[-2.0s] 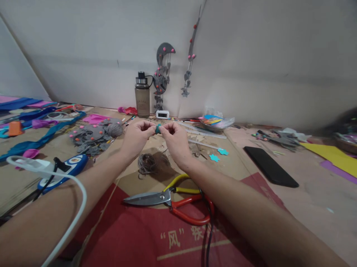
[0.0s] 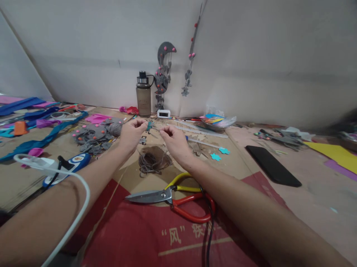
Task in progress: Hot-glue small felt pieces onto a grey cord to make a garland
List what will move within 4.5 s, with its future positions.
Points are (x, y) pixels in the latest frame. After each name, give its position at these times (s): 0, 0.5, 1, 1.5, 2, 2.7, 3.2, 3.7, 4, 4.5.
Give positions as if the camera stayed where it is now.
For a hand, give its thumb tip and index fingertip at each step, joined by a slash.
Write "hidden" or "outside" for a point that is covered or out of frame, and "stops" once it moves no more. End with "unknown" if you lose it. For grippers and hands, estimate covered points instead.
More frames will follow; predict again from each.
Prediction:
small teal felt piece: (150, 125) (140, 125) (144, 124) (144, 125) (146, 127) (147, 127) (147, 127) (150, 128) (153, 128) (155, 128)
blue hot glue gun: (187, 138) (187, 138) (177, 138) (178, 123) (168, 128) (168, 129) (169, 128) (176, 131) (176, 132) hidden
left hand: (148, 123)/(147, 125) (140, 120)/(138, 123) (144, 121)/(142, 124) (143, 122)/(143, 125) (144, 124)/(144, 127) (145, 124)/(146, 127) (146, 125)/(146, 127) (150, 124)/(150, 127) (153, 125)/(152, 128) (154, 126)/(153, 128)
right hand: (161, 130)/(159, 134) (157, 137)/(154, 143) (176, 145)/(181, 142) (174, 134)/(174, 128) (167, 139)/(164, 135) (166, 139)/(163, 133) (167, 139)/(165, 136) (175, 137)/(176, 138) (175, 137)/(182, 138) (163, 129)/(168, 124)

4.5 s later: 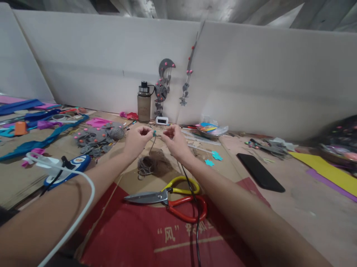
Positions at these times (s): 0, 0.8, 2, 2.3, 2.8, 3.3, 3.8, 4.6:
small teal felt piece: (155, 133) (155, 135) (158, 139) (157, 143) (154, 144) (151, 146) stops
left hand: (154, 132)/(153, 133) (155, 132)/(154, 135) (158, 137)/(157, 140) (159, 139)/(157, 142) (149, 132)/(150, 140) (146, 134)/(147, 135) (141, 135)/(143, 143) (143, 137)/(144, 136)
right hand: (162, 135)/(167, 130) (159, 132)/(160, 133) (160, 136)/(161, 139) (160, 138)/(161, 142) (160, 141)/(159, 144) (156, 144)/(155, 144) stops

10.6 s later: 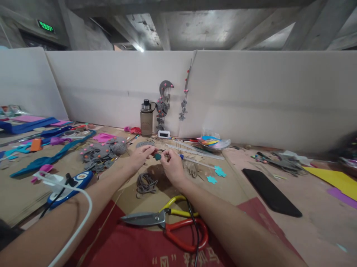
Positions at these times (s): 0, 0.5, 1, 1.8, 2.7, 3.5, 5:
small teal felt piece: (158, 156) (158, 157) (157, 157) (150, 148) stops
blue hot glue gun: (181, 156) (181, 156) (181, 156) (181, 156) (175, 158) (176, 146) (165, 148)
left hand: (155, 148)/(158, 150) (159, 157)/(160, 156) (159, 155)/(159, 156) (151, 145)/(150, 146) (147, 141)/(144, 142) (147, 144)/(145, 145) (148, 144)/(146, 145)
right hand: (163, 156)/(162, 157) (161, 155)/(161, 157) (161, 154)/(160, 156) (154, 159)/(152, 158) (172, 161)/(180, 165) (175, 156)/(175, 151) (163, 158)/(162, 154)

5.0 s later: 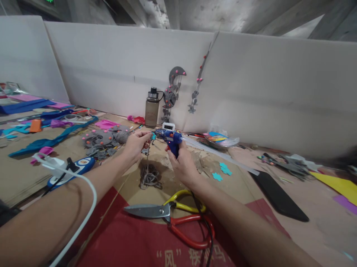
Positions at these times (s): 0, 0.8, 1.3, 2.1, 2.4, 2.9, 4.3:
blue hot glue gun: (172, 139) (173, 140) (173, 140) (173, 140) (173, 140) (173, 140) (180, 139)

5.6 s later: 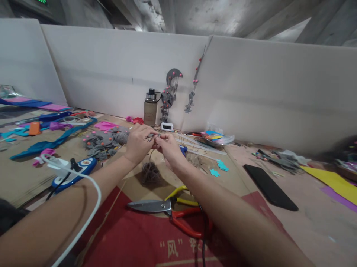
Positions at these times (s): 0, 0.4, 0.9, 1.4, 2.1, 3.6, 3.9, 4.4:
left hand: (156, 137)/(159, 136) (158, 135)/(159, 134) (160, 135)/(160, 135) (159, 135)/(160, 136) (159, 135)/(159, 137) (161, 135)/(161, 137) stops
right hand: (156, 136)/(161, 137) (163, 136)/(163, 138) (161, 137)/(160, 139) (162, 136)/(160, 142) stops

